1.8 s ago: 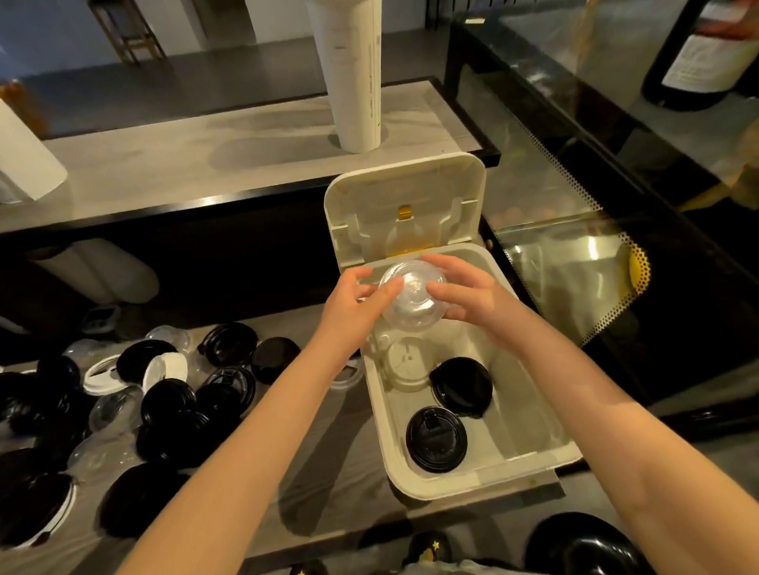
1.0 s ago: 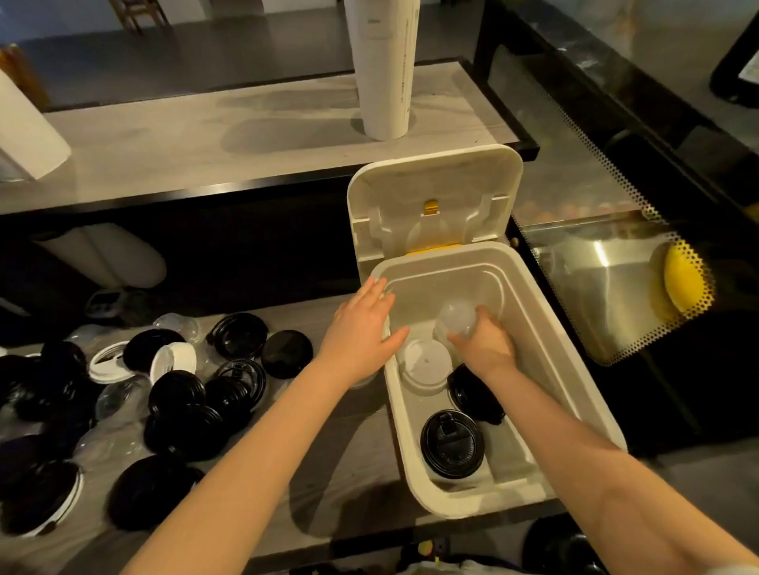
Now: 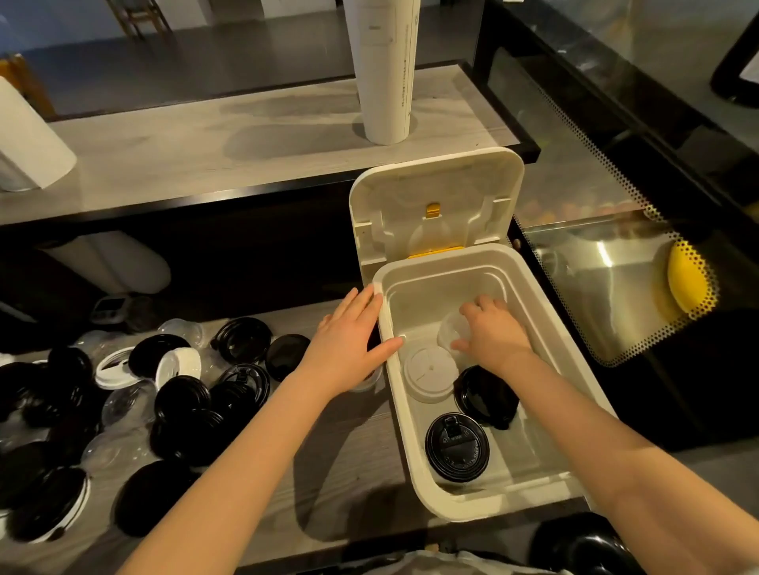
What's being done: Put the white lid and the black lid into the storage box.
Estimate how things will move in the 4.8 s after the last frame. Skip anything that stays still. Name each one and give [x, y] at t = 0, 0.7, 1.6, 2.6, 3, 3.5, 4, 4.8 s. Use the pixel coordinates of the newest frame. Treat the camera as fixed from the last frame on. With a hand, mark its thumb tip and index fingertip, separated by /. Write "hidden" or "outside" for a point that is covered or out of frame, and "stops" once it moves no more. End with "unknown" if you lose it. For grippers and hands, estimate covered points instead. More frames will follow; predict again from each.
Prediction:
black lid with stopper: hidden [353, 336] [301, 321] [243, 286] [324, 276] [347, 302] [350, 317] [383, 325]
white cup lid: [359, 373] [359, 373] [359, 373] [318, 298] [422, 298] [422, 363] [424, 365] [434, 368]
left hand: [400, 337]/[380, 286] [281, 372]/[273, 339] [297, 316]/[304, 297] [224, 280]/[226, 273] [297, 274]/[301, 265] [319, 303]/[316, 292] [322, 319]/[315, 304] [354, 321]/[350, 308]
right hand: [454, 339]/[460, 310] [328, 364]/[338, 322] [324, 319]/[317, 307] [284, 315]/[325, 264] [397, 319]/[426, 262] [439, 393]/[413, 351] [436, 402]/[413, 349] [492, 409]/[497, 391]

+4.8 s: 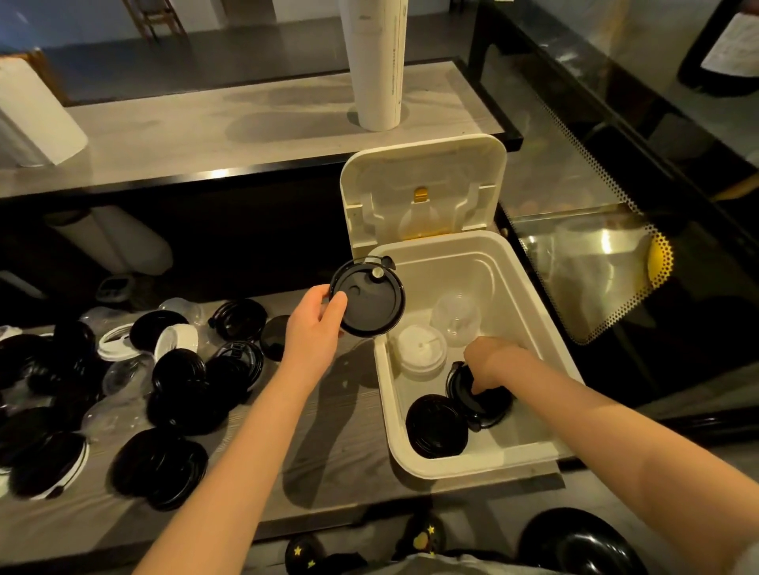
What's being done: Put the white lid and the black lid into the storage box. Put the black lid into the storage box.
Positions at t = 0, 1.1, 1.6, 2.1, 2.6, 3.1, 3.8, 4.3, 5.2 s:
black lid with stopper: [366, 296] [476, 385] [471, 380] [474, 382] [459, 379] stops
black cup lid: [179, 372] [179, 372] [179, 372] [179, 372] [179, 372] [179, 372] [145, 373] [101, 345] [124, 354]
black cup lid: hidden hidden hidden hidden hidden [255, 361] [255, 361] [263, 355] [212, 345]
left hand: [340, 292]/[338, 283] [413, 358]/[415, 349] [408, 376]/[415, 362] [418, 336]/[427, 327] [311, 290]/[309, 254] [150, 377]/[149, 348] [123, 362]/[134, 339] [70, 342]/[74, 340] [93, 354]/[102, 338]
right hand: [474, 388]/[480, 372] [490, 396]/[460, 350] [463, 395]/[470, 360] [450, 382]/[470, 354] [366, 290]/[382, 251] [201, 388]/[218, 360] [169, 373]/[186, 361] [202, 369]/[221, 336] [149, 343]/[157, 327]

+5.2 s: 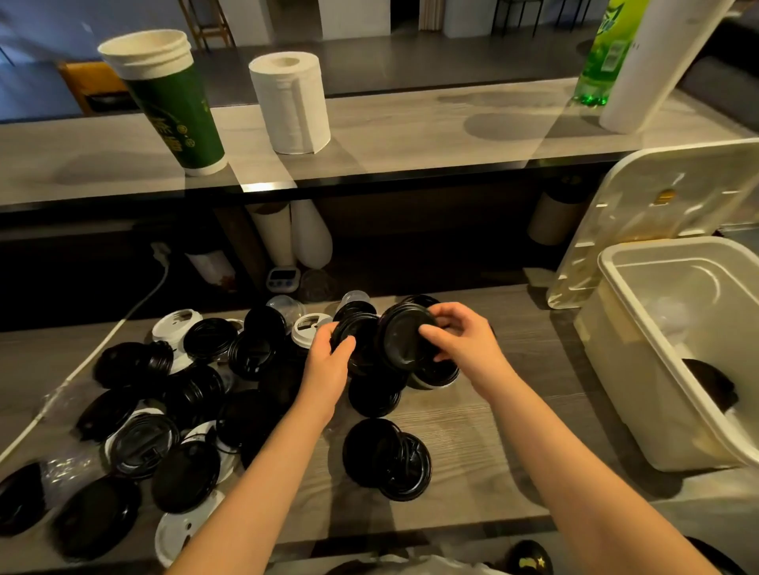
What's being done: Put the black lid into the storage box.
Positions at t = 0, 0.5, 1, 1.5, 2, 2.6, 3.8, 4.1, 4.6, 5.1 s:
black cup lid: [358, 340] [365, 356] [338, 356] [313, 356] hidden hidden hidden hidden hidden hidden
black cup lid: [408, 338] [374, 350] [312, 359] [325, 355] hidden hidden hidden hidden hidden hidden
black cup lid: hidden hidden [380, 361] [364, 338] [334, 353] [316, 413] [479, 299] [608, 273] [689, 289] [698, 294]
black lid with stopper: [374, 451] [374, 451] [374, 451] [374, 451] [374, 451] [374, 451] [564, 304] [694, 286] [724, 371] [696, 383]
left hand: [352, 337]/[351, 323] [358, 354]/[359, 332] [290, 367]/[279, 335] [308, 364]/[290, 335] [318, 353]/[312, 328] [309, 419]/[293, 392] [458, 305]/[443, 280] [578, 279]/[562, 251] [649, 296]/[635, 270] [652, 301]/[646, 273]
right hand: [421, 329]/[425, 314] [382, 342]/[386, 321] [383, 369]/[403, 345] [375, 344]/[377, 326] [350, 351]/[357, 333] [358, 410]/[363, 401] [544, 332]/[563, 272] [671, 307]/[701, 258] [731, 395]/[714, 352] [710, 414]/[682, 363]

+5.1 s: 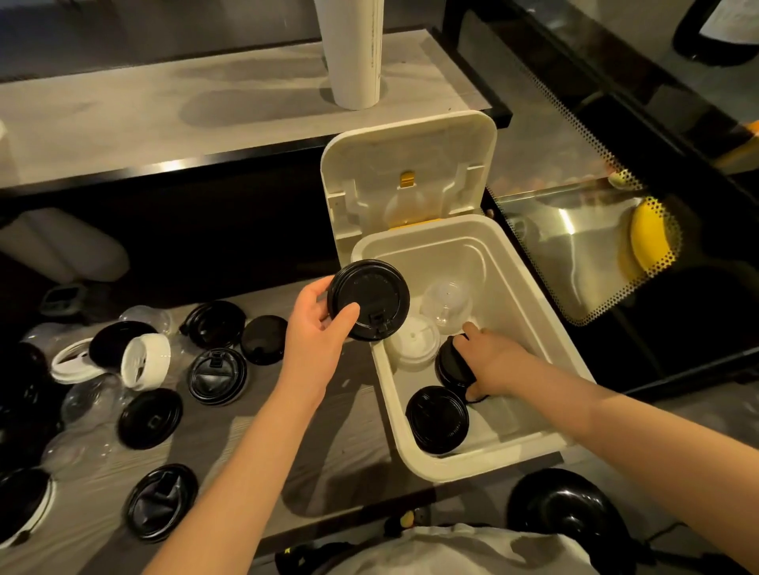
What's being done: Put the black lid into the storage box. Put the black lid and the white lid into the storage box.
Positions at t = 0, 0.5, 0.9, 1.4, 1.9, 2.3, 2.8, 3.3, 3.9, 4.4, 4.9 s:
black cup lid: [369, 300] [373, 302] [402, 305] [451, 383] [440, 416] [441, 419] [441, 417] hidden hidden hidden hidden
black cup lid: [217, 376] [217, 376] [217, 376] [217, 376] [217, 376] [217, 376] [217, 376] [217, 376] [217, 376] [199, 361] [164, 386]
black cup lid: [149, 417] [149, 417] [149, 417] [149, 417] [149, 417] [149, 417] [149, 417] [149, 417] [149, 417] [149, 417] [129, 430]
left hand: [355, 305]/[342, 276] [359, 308]/[346, 278] [384, 306]/[373, 274] [401, 366]/[384, 307] [398, 368]/[384, 312] [397, 370]/[383, 313] [391, 360]/[375, 308] [242, 360]/[231, 318] [145, 447]/[132, 389] [149, 439]/[133, 383] [129, 460]/[93, 387]
right hand: [467, 397]/[456, 345] [463, 385]/[463, 343] [429, 281]/[425, 255] [443, 368]/[436, 353] [430, 392]/[422, 383] [452, 428]/[409, 393] [420, 372]/[416, 339] [285, 321]/[296, 283] [198, 415]/[194, 350] [166, 395]/[196, 328] [116, 429]/[162, 355]

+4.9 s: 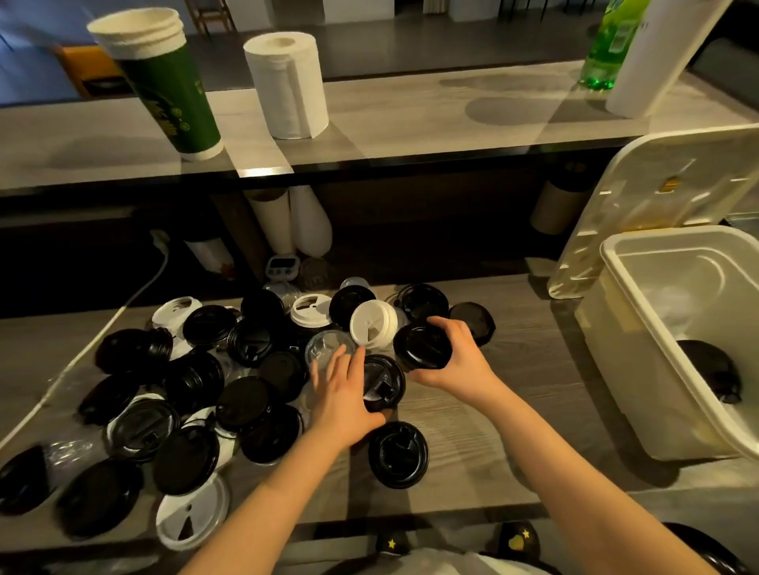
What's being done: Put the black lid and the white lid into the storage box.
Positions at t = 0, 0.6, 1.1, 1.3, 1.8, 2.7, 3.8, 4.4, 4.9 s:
black cup lid: [422, 346] [402, 358] [385, 368] [386, 368] [336, 374] [347, 373] hidden hidden hidden
black cup lid: [398, 454] [398, 454] [398, 454] [398, 454] [397, 454] [381, 357] [342, 344] [346, 339] [424, 285]
white cup lid: [432, 347] [432, 347] [432, 347] [432, 347] [432, 347] [432, 347] [426, 348] [424, 345] [493, 281]
left hand: [388, 407]/[359, 338] [378, 360]/[371, 331] [370, 372]/[359, 337] [377, 364]/[379, 351] [332, 376]/[327, 362] [342, 373]/[337, 348] [333, 348]/[331, 329] [337, 341]/[333, 323] [414, 288]/[410, 266]
right hand: [405, 374]/[426, 318] [397, 406]/[384, 332] [403, 360]/[399, 342] [405, 357]/[397, 343] [392, 470]/[384, 400] [377, 353]/[382, 323] [422, 356]/[430, 324] [418, 372]/[425, 319] [474, 311]/[506, 246]

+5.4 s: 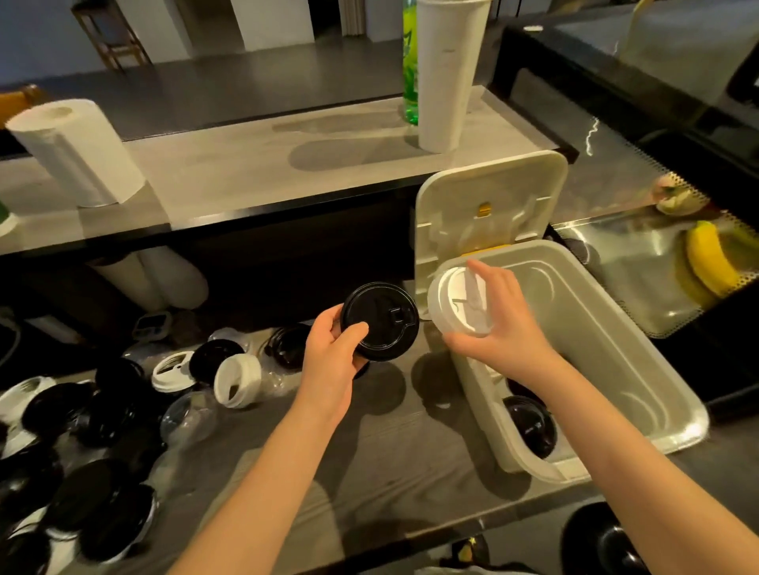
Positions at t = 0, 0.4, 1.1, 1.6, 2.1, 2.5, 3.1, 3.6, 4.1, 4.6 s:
transparent plastic lid: hidden hidden [530, 317] [530, 317] [520, 321] [517, 325] [513, 327] hidden hidden hidden
black cup lid: [379, 320] [442, 314] [437, 317] [443, 315] [440, 320] [436, 322] [446, 320] [458, 320] [513, 317] [532, 352]
white cup lid: [460, 300] [503, 318] [479, 353] [484, 355] [484, 355] [484, 355] [484, 355] [484, 355] [484, 355] hidden
left hand: [364, 323]/[360, 301] [428, 316]/[420, 298] [424, 322]/[418, 306] [430, 320]/[423, 302] [429, 325]/[419, 308] [425, 328]/[416, 310] [434, 327]/[426, 308] [445, 323]/[434, 304] [505, 313]/[488, 290] [529, 351]/[503, 314]
right hand: [446, 334]/[464, 261] [505, 344]/[500, 283] [497, 389]/[464, 337] [508, 317]/[484, 286] [530, 325]/[505, 303] [521, 324]/[493, 317] [497, 347]/[488, 329] [495, 350]/[489, 322] [532, 314]/[520, 297] [548, 352]/[534, 335]

